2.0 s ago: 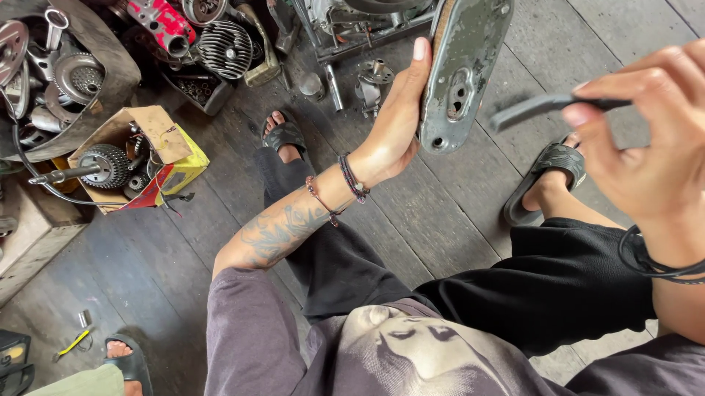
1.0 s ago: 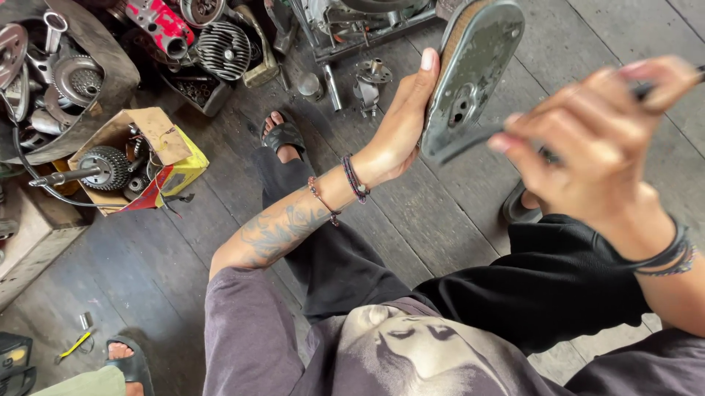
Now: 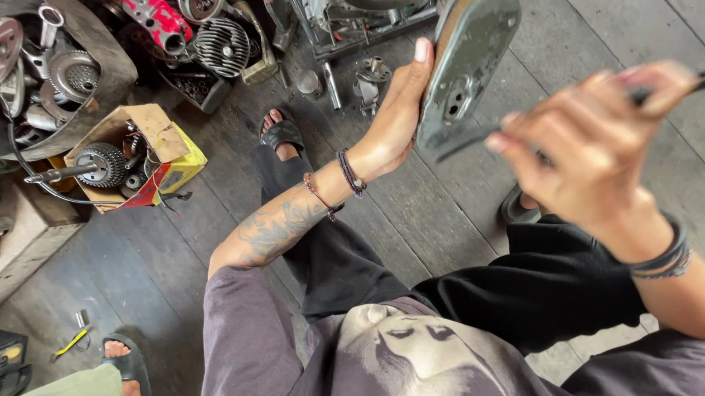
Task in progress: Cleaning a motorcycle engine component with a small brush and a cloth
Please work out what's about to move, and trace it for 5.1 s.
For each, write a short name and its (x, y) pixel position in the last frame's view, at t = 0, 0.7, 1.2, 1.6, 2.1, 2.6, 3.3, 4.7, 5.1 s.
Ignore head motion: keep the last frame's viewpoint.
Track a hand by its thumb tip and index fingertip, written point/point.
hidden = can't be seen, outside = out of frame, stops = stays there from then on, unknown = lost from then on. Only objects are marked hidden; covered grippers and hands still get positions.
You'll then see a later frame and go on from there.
oval metal air filter: (467, 70) (474, 74) (465, 66) (466, 65) (466, 68) (466, 68) (466, 66) (482, 75) (474, 74)
small black brush: (527, 123) (533, 122) (534, 135) (539, 126) (535, 135) (542, 128) (549, 117) (532, 133) (520, 148)
left hand: (424, 46)/(474, 77) (428, 57)/(450, 106) (417, 62)/(424, 103) (421, 65)/(452, 90) (421, 66)/(460, 82) (417, 66)/(424, 112) (417, 63)/(428, 108) (426, 74)/(456, 109) (428, 62)/(458, 107)
right hand: (488, 131)/(513, 130) (507, 124)/(542, 125) (510, 131)/(542, 136) (519, 129)/(554, 132) (516, 135)/(552, 141) (518, 131)/(556, 138) (529, 125)/(565, 124) (517, 137)/(543, 131) (485, 158)/(521, 161)

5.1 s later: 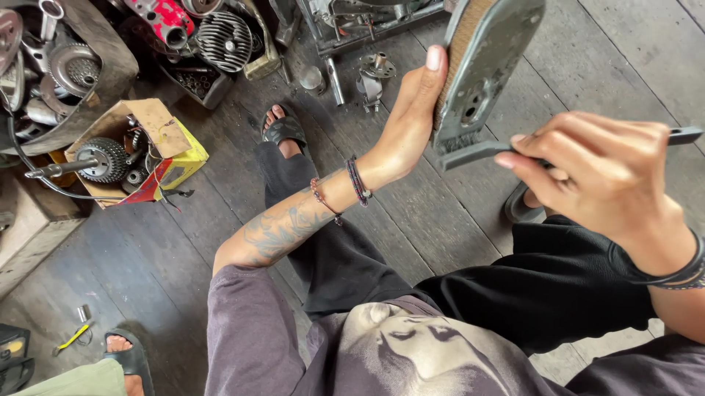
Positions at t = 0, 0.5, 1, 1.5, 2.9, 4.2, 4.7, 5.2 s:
oval metal air filter: (485, 68) (479, 73) (436, 57) (391, 40) outside outside stops
small black brush: (529, 145) (529, 151) (505, 110) (469, 152) (463, 171) stops
left hand: (437, 55)/(467, 103) (436, 53)/(464, 95) (391, 29)/(457, 56) (351, 26)/(405, 27) outside outside/(472, 0) outside/(470, 4) outside
right hand: (493, 155)/(530, 159) (489, 159)/(524, 161) (486, 114)/(502, 109) (472, 158)/(471, 156) (484, 31)/(491, 7) (481, 54)/(482, 36) (471, 54)/(476, 29) (473, 56)/(482, 20)

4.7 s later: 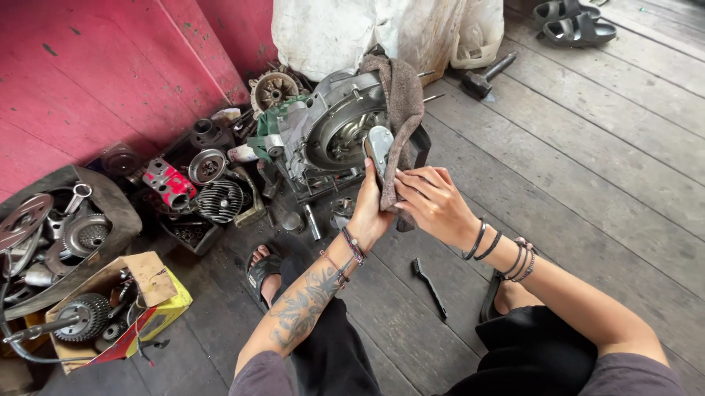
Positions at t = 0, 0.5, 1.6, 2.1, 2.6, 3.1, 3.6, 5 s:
oval metal air filter: (379, 154) (379, 154) (379, 148) (378, 156) (370, 166) (374, 167) (388, 174) (399, 189)
small black brush: (430, 289) (430, 289) (430, 289) (430, 289) (426, 282) (427, 234) (491, 184) (438, 216)
brown cloth rag: (403, 119) (406, 116) (397, 128) (399, 130) (393, 144) stops
left hand: (370, 156)/(393, 168) (367, 149)/(391, 162) (358, 147)/(383, 147) (355, 148)/(399, 150) (343, 156)/(388, 162) (345, 160)/(391, 161) (360, 174)/(391, 174) (370, 187)/(375, 213)
right hand: (396, 199)/(395, 184) (398, 200)/(398, 179) (413, 188)/(419, 199) (426, 166)/(424, 161) (426, 290)/(436, 283) (441, 235)/(443, 234) (527, 173)/(526, 170) (454, 214)/(495, 207)

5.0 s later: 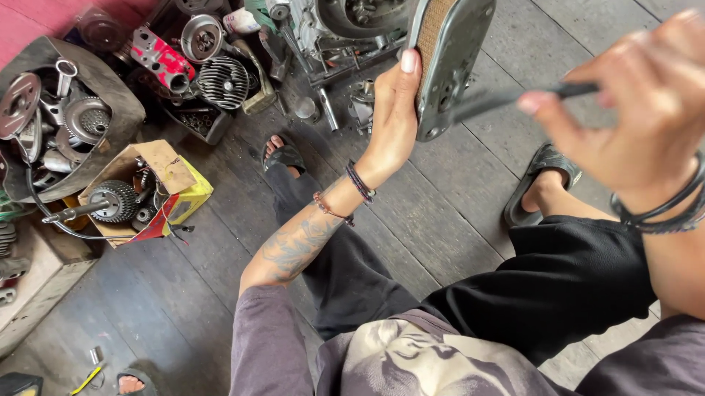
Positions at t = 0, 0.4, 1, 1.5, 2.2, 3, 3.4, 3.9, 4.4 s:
oval metal air filter: (449, 61) (459, 62) (454, 66) (419, 53) (427, 61) (420, 57) (424, 57) (424, 56) (411, 55)
small black brush: (540, 95) (553, 83) (541, 103) (512, 93) (463, 128) (460, 133) (464, 128) (464, 131) (463, 138)
left hand: (409, 58)/(410, 98) (418, 59)/(446, 91) (414, 56)/(426, 101) (386, 65)/(429, 39) (400, 76)/(422, 36) (395, 73)/(410, 27) (400, 77)/(422, 37) (401, 76)/(414, 29) (383, 69)/(398, 27)
right hand: (519, 101)/(579, 90) (542, 84)/(601, 75) (515, 109)/(577, 100) (526, 112)/(510, 124) (461, 151)/(453, 154) (463, 151)/(457, 161) (467, 145)/(454, 150) (466, 147)/(458, 151) (467, 151)/(478, 159)

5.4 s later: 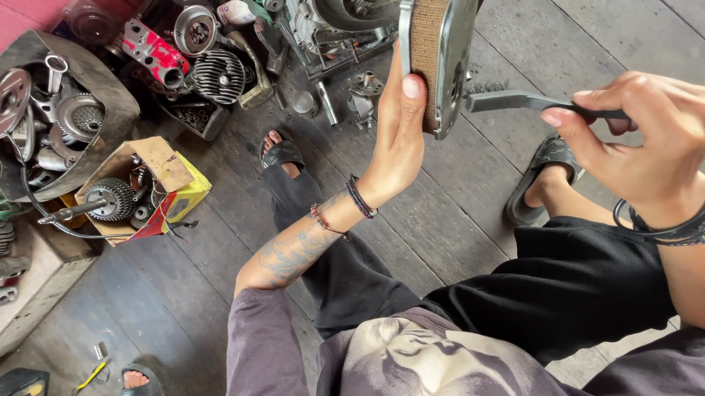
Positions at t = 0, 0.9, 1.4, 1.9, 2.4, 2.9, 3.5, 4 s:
oval metal air filter: (438, 61) (456, 65) (460, 66) (457, 68) (460, 68) (438, 90) (418, 134) (410, 146)
small black brush: (551, 106) (553, 112) (561, 111) (559, 116) (560, 114) (558, 124) (519, 165) (503, 173)
left hand: (412, 84)/(415, 18) (423, 79)/(446, 29) (426, 85)/(451, 33) (420, 85)/(455, 43) (427, 86)/(451, 35) (410, 104)/(443, 79) (396, 133)/(429, 126) (389, 138)/(413, 130)
right hand: (546, 106)/(589, 107) (547, 114)/(598, 113) (557, 110)/(601, 110) (551, 119)/(596, 116) (553, 117)/(598, 112) (553, 124)/(592, 122) (501, 171)/(538, 169) (493, 174)/(527, 176)

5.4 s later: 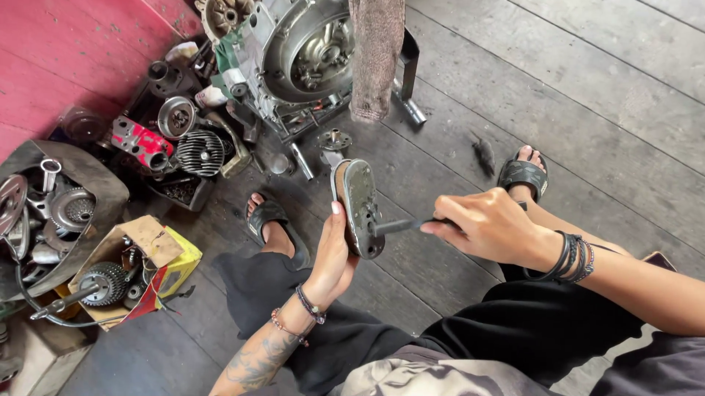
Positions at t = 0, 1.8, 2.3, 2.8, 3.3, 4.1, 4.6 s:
oval metal air filter: (358, 209) (317, 173) (341, 159) (349, 140) (391, 158) (382, 155) (397, 161)
small black brush: (432, 223) hidden hidden (438, 149) (475, 160) (483, 142) (468, 159)
left hand: (337, 197)/(362, 201) (277, 157)/(324, 134) (301, 150)/(353, 136) (328, 142)/(366, 130) (368, 154)/(404, 161) (350, 163)/(390, 166) (374, 165)/(402, 150)

